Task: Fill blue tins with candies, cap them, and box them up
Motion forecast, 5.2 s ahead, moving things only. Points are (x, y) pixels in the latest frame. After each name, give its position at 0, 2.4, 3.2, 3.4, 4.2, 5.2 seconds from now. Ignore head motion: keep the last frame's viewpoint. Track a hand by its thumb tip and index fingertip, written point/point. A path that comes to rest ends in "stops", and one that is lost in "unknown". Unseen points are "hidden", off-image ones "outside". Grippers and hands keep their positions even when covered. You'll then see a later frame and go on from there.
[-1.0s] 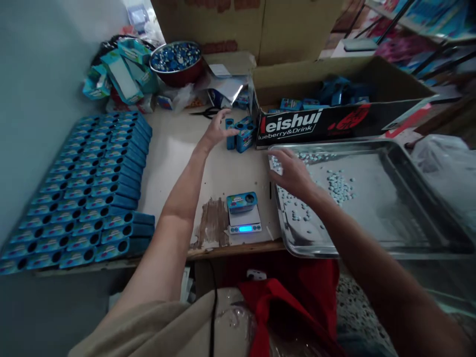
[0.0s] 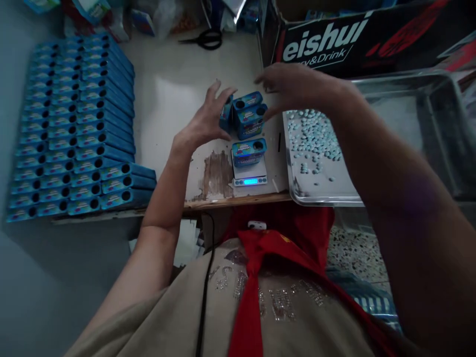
blue candy tin: (248, 152) hidden (251, 158) (251, 158) (251, 158) (140, 166)
blue candy tin: (252, 121) (252, 121) (252, 121) (252, 121) (252, 121) (249, 150)
right hand: (266, 118)/(258, 90) (299, 134)/(302, 133) (253, 149)/(264, 152) (251, 149)/(263, 153) (279, 112)/(285, 123) (261, 150)/(259, 152)

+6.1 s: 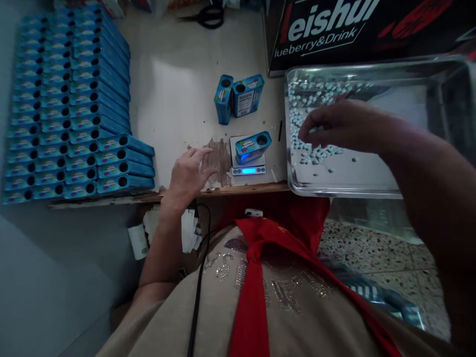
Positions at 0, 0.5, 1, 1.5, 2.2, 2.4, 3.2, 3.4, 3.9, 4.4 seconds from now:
blue candy tin: (252, 147) (252, 147) (252, 147) (252, 147) (250, 147) (252, 148) (129, 140) (138, 135) (130, 132) (122, 130)
blue candy tin: (248, 95) (248, 95) (248, 95) (248, 95) (248, 95) (248, 95) (252, 107) (251, 135) (255, 145) (255, 145)
left hand: (219, 170)/(214, 153) (217, 168)/(214, 153) (223, 168)/(222, 154) (231, 160)/(222, 143) (245, 159)/(239, 134) (252, 159)/(248, 137) (135, 130)/(131, 129) (153, 134)/(134, 115) (190, 143)/(182, 131) (209, 155)/(204, 147)
right hand: (309, 140)/(300, 141) (278, 131)/(263, 137) (267, 137)/(256, 132) (309, 106)/(310, 103) (267, 130)/(252, 136) (265, 119)/(251, 114) (242, 106)/(255, 111) (253, 138)/(259, 139) (325, 145)/(334, 122) unknown

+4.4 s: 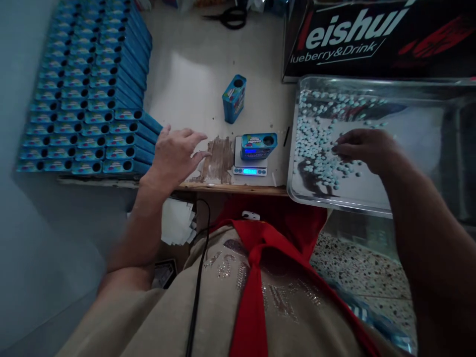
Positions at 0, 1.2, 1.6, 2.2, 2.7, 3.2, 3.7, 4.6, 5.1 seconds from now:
blue candy tin: (258, 146) (332, 118) (268, 129) (248, 144) (248, 144) (248, 144) (257, 143) (152, 111) (140, 106)
blue candy tin: (234, 98) (234, 98) (234, 98) (234, 98) (234, 98) (234, 98) (234, 98) (250, 142) (254, 141)
left hand: (212, 150)/(208, 141) (324, 123)/(334, 129) (264, 140)/(256, 124) (205, 146)/(195, 133) (206, 143)/(197, 131) (208, 152)/(202, 139) (253, 152)/(257, 136) (163, 114)/(152, 92) (220, 166)/(221, 154)

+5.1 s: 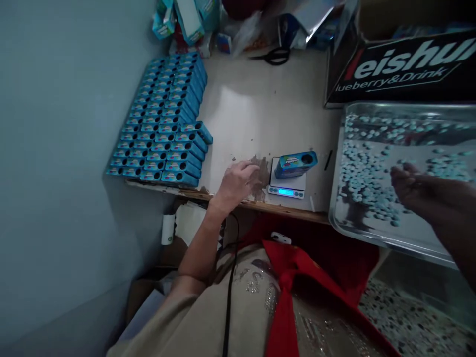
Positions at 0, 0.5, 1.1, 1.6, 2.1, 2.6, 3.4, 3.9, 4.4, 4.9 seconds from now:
left hand: (257, 181)/(260, 170) (252, 175)/(254, 165) (251, 170)/(254, 160) (252, 173)/(257, 161) (253, 172)/(255, 164) (261, 173)/(263, 164) (253, 168)/(253, 162) (252, 168)/(253, 160) (253, 168)/(255, 161) (243, 167)/(245, 160)

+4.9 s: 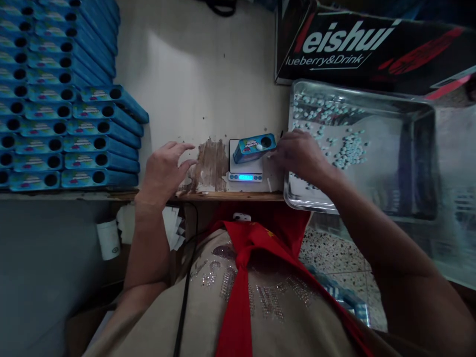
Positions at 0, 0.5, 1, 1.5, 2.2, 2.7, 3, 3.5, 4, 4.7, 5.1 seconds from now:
blue candy tin: (254, 148) (254, 148) (254, 148) (258, 146) (262, 150) (306, 153) (305, 138) (295, 136) (194, 79) (126, 104) (86, 82)
left hand: (196, 158)/(196, 149) (196, 160)/(196, 152) (231, 141)/(229, 135) (258, 143)/(260, 135) (226, 123)/(206, 116) (283, 147)/(298, 140) (287, 139)/(298, 129) (286, 148)/(282, 127) (199, 97)/(194, 63) (150, 125)/(140, 101) (190, 178)/(190, 167)
right hand: (278, 153)/(272, 154) (277, 140)/(267, 142) (317, 166)/(316, 164) (317, 160)/(312, 160) (300, 172)/(301, 161) (321, 135)/(308, 150) (313, 146)/(317, 142) (306, 136)/(288, 125) (313, 146)/(313, 130) (239, 187)/(230, 180) (234, 190)/(230, 172)

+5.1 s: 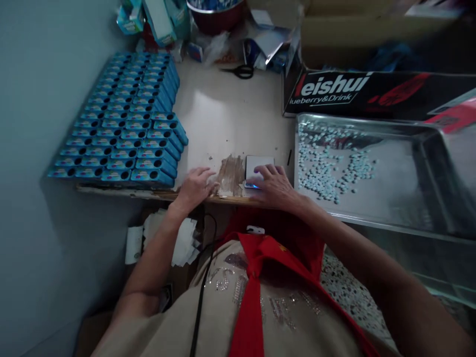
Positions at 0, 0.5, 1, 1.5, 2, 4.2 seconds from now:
small digital scale: (259, 172) (252, 161) (261, 125) (268, 97) stops
red bowl of blue caps: (216, 12) (216, 12) (216, 12) (216, 12) (216, 12) (219, 90)
black scissors: (240, 71) (240, 71) (240, 71) (236, 80) (240, 82) (240, 82)
left hand: (215, 184)/(215, 176) (212, 189)/(211, 175) (205, 191)/(207, 176) (209, 193)/(206, 180) (207, 192)/(206, 181) (214, 124)/(207, 124)
right hand: (251, 196)/(247, 181) (250, 170)/(234, 143) unknown

